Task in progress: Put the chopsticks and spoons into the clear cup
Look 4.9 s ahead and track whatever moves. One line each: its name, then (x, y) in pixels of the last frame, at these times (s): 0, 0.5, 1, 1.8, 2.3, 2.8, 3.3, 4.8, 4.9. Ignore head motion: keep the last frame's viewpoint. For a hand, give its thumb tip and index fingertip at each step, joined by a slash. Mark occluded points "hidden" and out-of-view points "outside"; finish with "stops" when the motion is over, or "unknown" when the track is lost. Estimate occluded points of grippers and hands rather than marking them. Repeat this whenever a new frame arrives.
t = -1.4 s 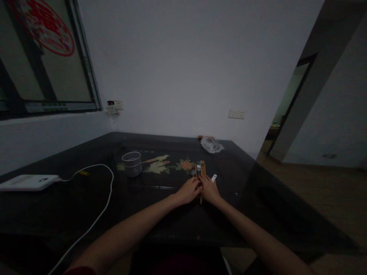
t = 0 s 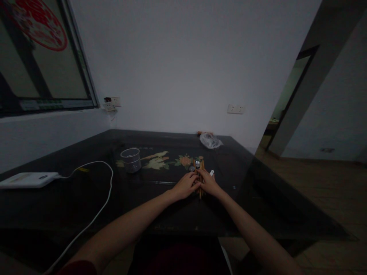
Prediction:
clear plastic cup: (131, 160) (131, 160) (131, 160) (130, 161) (136, 161) (164, 163) (177, 167) stops
white ceramic spoon: (212, 174) (207, 169) (203, 180) stops
pair of wooden chopsticks: (202, 171) (202, 177) (194, 175) stops
left hand: (200, 184)/(201, 180) (196, 174)/(199, 167) (139, 143)/(138, 137) (122, 158)/(125, 158) (131, 157)/(135, 158) (160, 155)/(165, 159) (172, 163)/(177, 164) (171, 163)/(176, 165) unknown
right hand: (197, 181)/(196, 171) (196, 178)/(196, 168) (200, 173)/(201, 163) (131, 172)/(136, 158) unknown

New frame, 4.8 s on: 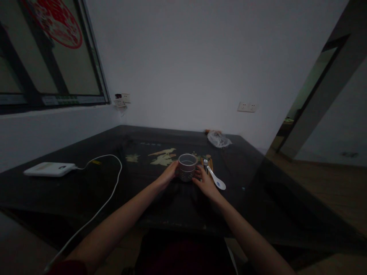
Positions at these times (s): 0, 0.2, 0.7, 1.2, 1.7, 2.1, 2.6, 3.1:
white ceramic spoon: (217, 180) (217, 180) (217, 180) (216, 176) (221, 178) (220, 177) (220, 176) (220, 173)
right hand: (192, 179)/(195, 166) (197, 175)/(198, 165) (215, 165)/(214, 164) (211, 173)/(210, 167) (218, 173)/(216, 166) (216, 171)/(216, 165) (219, 167)/(220, 165) (219, 165)/(217, 164)

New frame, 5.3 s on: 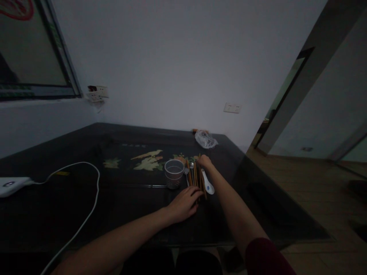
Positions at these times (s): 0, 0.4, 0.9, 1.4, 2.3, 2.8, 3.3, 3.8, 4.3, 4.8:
pair of wooden chopsticks: hidden (202, 173) (213, 163) (218, 172) (214, 175) (212, 148) (179, 153) (177, 155) stops
left hand: (197, 206)/(205, 195) (199, 204)/(206, 195) (198, 197)/(204, 184) (198, 198)/(205, 189) (166, 170)/(160, 157) (177, 181)/(169, 164) (177, 181)/(172, 166) stops

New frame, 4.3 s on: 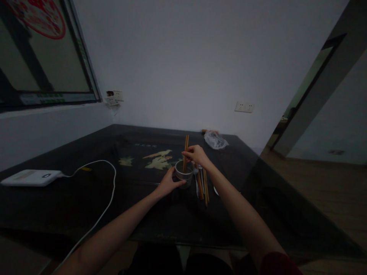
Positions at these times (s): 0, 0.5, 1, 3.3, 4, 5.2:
pair of wooden chopsticks: (206, 186) (206, 186) (206, 186) (207, 189) (212, 192) (192, 154)
left hand: (185, 181)/(181, 167) (185, 181)/(181, 166) (185, 181)/(180, 165) (209, 176)/(208, 173) (218, 180)/(216, 182) (192, 147)/(193, 145)
right hand: (181, 153)/(185, 157) (182, 152)/(184, 156) (214, 156)/(210, 158) (220, 175)/(218, 178) (220, 176)/(219, 178) (220, 167)/(217, 170)

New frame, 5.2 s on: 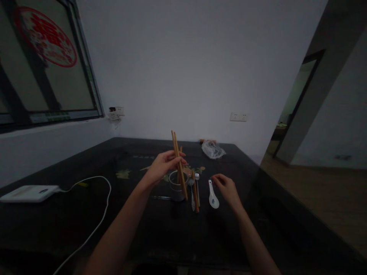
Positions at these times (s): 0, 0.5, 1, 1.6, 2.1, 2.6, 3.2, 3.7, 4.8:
pair of wooden chopsticks: (179, 165) (167, 151) (171, 158) (175, 163) stops
left hand: (181, 158)/(183, 156) (170, 146)/(169, 144) (175, 156)/(175, 154) (177, 162)/(177, 161) (177, 165)/(176, 163) (178, 165)/(175, 161) (178, 166)/(176, 163) (170, 159)/(169, 156) (168, 177)/(169, 177)
right hand: (213, 178)/(211, 180) (182, 183)/(187, 170) (176, 192)/(183, 172) (177, 192)/(181, 175) (177, 192)/(182, 175) (177, 192)/(182, 176) (177, 192)/(182, 176) (177, 192)/(182, 177) (197, 182)/(197, 176)

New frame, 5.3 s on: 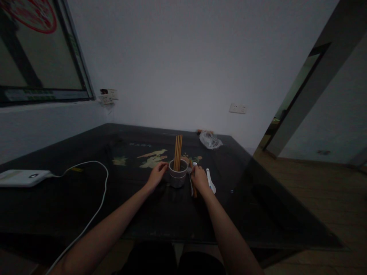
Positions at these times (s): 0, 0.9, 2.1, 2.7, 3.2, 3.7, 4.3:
metal spoon with thin handle: (195, 166) (200, 167) hidden (200, 182) stops
pair of wooden chopsticks: (194, 183) (197, 182) (201, 164) (199, 164) (203, 158) (204, 141) (185, 151)
left hand: (169, 166)/(169, 165) (169, 166)/(170, 165) (167, 165)/(168, 164) (174, 187)/(178, 165) (179, 182)/(177, 163) stops
right hand: (195, 174)/(193, 169) (198, 175)/(196, 171) (199, 162)/(198, 160) (197, 163)/(196, 165) (200, 159)/(199, 162) (200, 143)/(200, 140) (184, 151)/(183, 151)

